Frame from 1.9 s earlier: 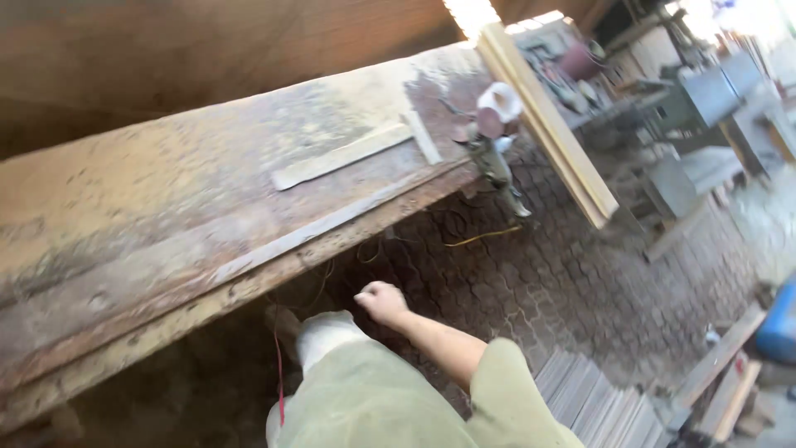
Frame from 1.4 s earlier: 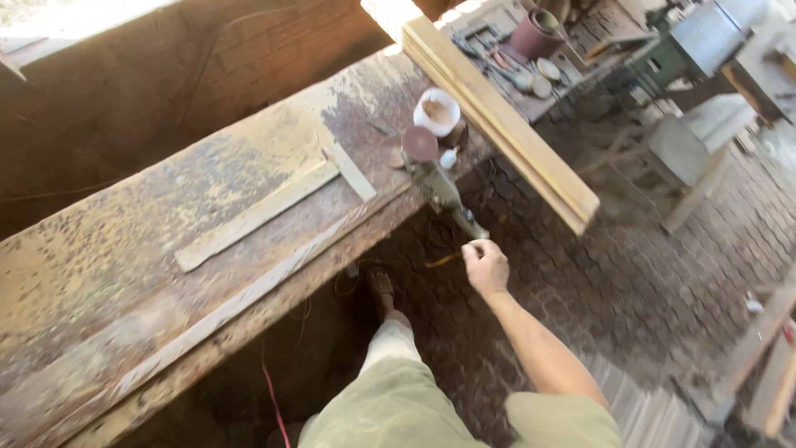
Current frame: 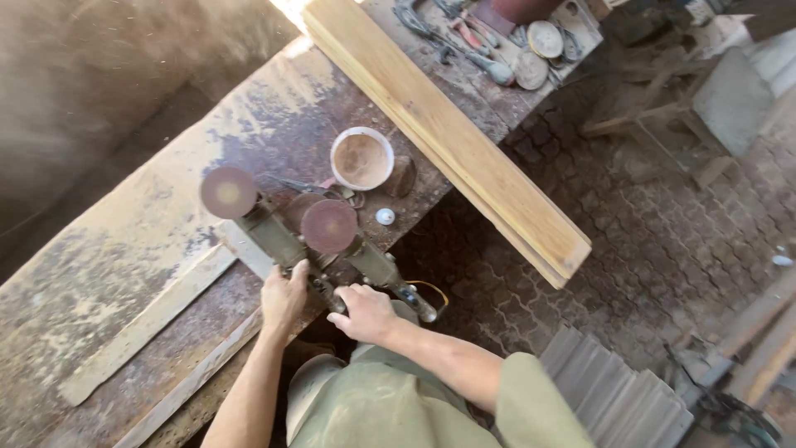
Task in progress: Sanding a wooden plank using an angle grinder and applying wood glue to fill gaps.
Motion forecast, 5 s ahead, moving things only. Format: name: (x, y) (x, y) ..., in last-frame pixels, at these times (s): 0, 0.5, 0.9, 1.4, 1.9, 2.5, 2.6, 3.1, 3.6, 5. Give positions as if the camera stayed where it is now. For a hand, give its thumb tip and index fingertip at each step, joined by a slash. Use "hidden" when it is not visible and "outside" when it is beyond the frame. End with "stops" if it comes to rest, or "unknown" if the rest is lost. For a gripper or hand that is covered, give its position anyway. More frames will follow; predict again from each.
long wooden plank: (445, 131) (428, 118) (419, 146) (318, 184) outside outside outside outside (77, 446) (89, 438)
small white glue bottle: (386, 217) (386, 217) (386, 217) (386, 217) (386, 217) (386, 217) (386, 217) (386, 217) (386, 217) (272, 337)
left hand: (304, 265)/(294, 273) (296, 332)/(284, 337) (299, 363)/(282, 358) (304, 383)/(293, 371) outside outside outside outside outside (242, 357)/(229, 351)
right hand: (334, 308)/(343, 296) (483, 206)/(511, 155) (462, 237)/(494, 182) (448, 306)/(461, 257) (234, 441)/(173, 417) (207, 432)/(173, 407) (201, 427)/(175, 392) (200, 405)/(188, 371) (233, 443)/(236, 413) (365, 169)/(365, 154)

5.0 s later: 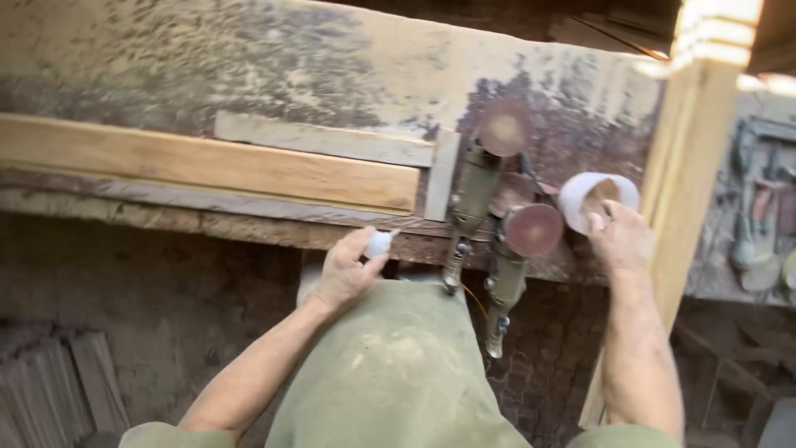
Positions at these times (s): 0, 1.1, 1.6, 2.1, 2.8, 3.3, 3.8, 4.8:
small white glue bottle: (379, 243) (291, 202) (296, 200) (274, 199) (298, 193) (173, 198) (209, 201) (229, 215)
left hand: (386, 254)/(380, 239) (286, 204)/(281, 221) (287, 202)/(285, 218) (259, 201)/(259, 211) (275, 197)/(272, 202) (153, 200)/(155, 207) (180, 201)/(181, 208) (225, 222)/(222, 207)
right hand: (594, 219)/(605, 207) (598, 233)/(602, 229) (501, 225)/(504, 220) (412, 231)/(418, 223) (371, 232)/(375, 224) (331, 227)/(336, 220) (304, 226)/(310, 220) (298, 198)/(294, 189)

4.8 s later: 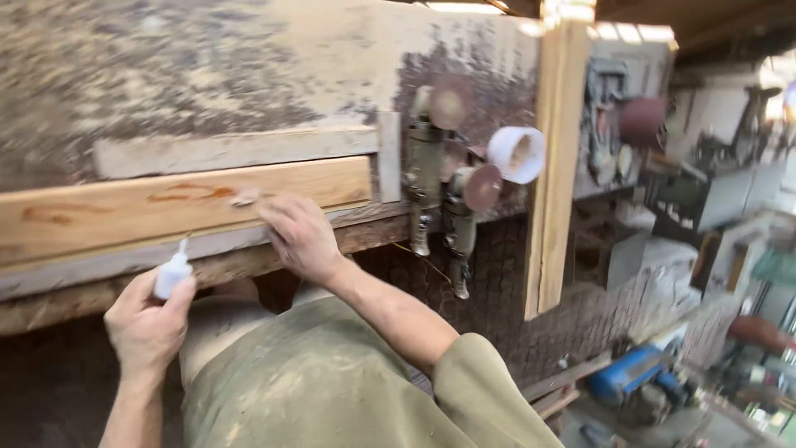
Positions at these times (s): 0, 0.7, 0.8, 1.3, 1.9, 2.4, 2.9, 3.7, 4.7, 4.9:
small white glue bottle: (174, 273) (317, 228) (303, 229) (287, 211) (326, 209) (329, 212) (151, 265) (79, 279) (129, 256) (125, 259)
round sanding pad: hidden hidden (534, 197) (378, 208) (377, 203) (389, 199) (328, 209) (180, 218) (328, 183) (361, 190)
left hand: (185, 283)/(170, 268) (332, 234)/(318, 222) (321, 235)/(303, 224) (301, 220)/(288, 206) (334, 215)/(319, 213) (338, 222)/(321, 222) (174, 272)/(158, 259) (99, 286)/(82, 271) (139, 273)/(131, 250) (136, 275)/(122, 259)
right hand: (272, 228)/(267, 220) (518, 193)/(522, 177) (527, 201)/(531, 193) (376, 207)/(398, 189) (367, 210)/(370, 188) (376, 216)/(375, 189) (319, 212)/(306, 197) (189, 232)/(157, 206) (317, 195)/(319, 170) (334, 204)/(339, 183)

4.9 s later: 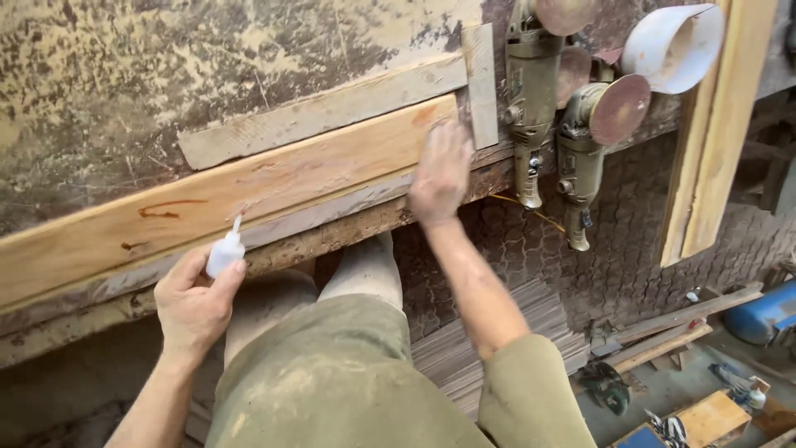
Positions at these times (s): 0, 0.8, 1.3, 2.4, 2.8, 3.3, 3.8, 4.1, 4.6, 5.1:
small white glue bottle: (226, 253) (199, 266) (227, 256) (244, 233) (273, 221) (307, 208) (315, 211) (303, 212) (211, 270) (403, 190)
round sanding pad: (448, 137) (429, 134) (292, 193) (444, 131) (451, 129) (452, 127) (451, 127) (452, 126) (210, 209) (483, 183)
left hand: (239, 266)/(224, 252) (222, 273)/(205, 263) (251, 267)/(232, 258) (258, 232)/(255, 239) (286, 219)/(283, 226) (321, 209)/(316, 221) (324, 214)/(319, 226) (310, 216)/(305, 223) (234, 270)/(222, 269) (414, 200)/(398, 194)
right hand: (418, 158)/(421, 133) (385, 185)/(389, 146) (307, 209)/(279, 194) (438, 145)/(424, 125) (443, 146)/(440, 120) (444, 143)/(439, 117) (444, 144)/(440, 117) (445, 144)/(440, 118) (227, 234)/(196, 220) (472, 192)/(462, 176)

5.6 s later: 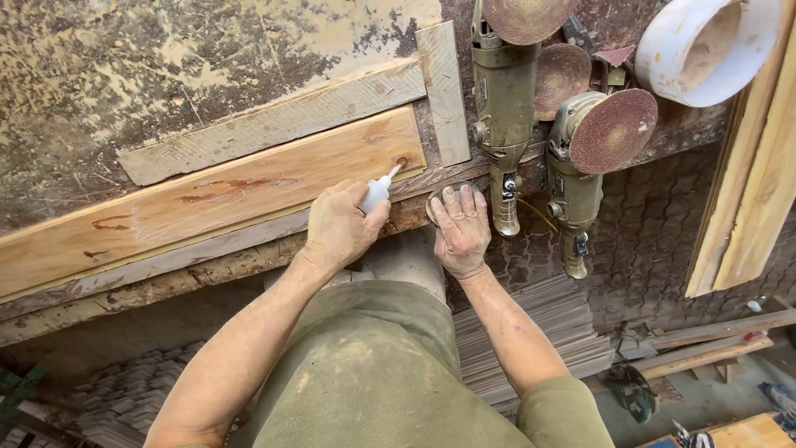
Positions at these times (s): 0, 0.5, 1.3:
small white glue bottle: (376, 193) (356, 177) (111, 311)
round sanding pad: (450, 207) (449, 206) (232, 187)
left hand: (388, 204)/(367, 205) (367, 184)/(350, 191) (121, 318)/(116, 306)
right hand: (438, 216)/(430, 196) (437, 216)/(430, 197) (234, 220)/(202, 198)

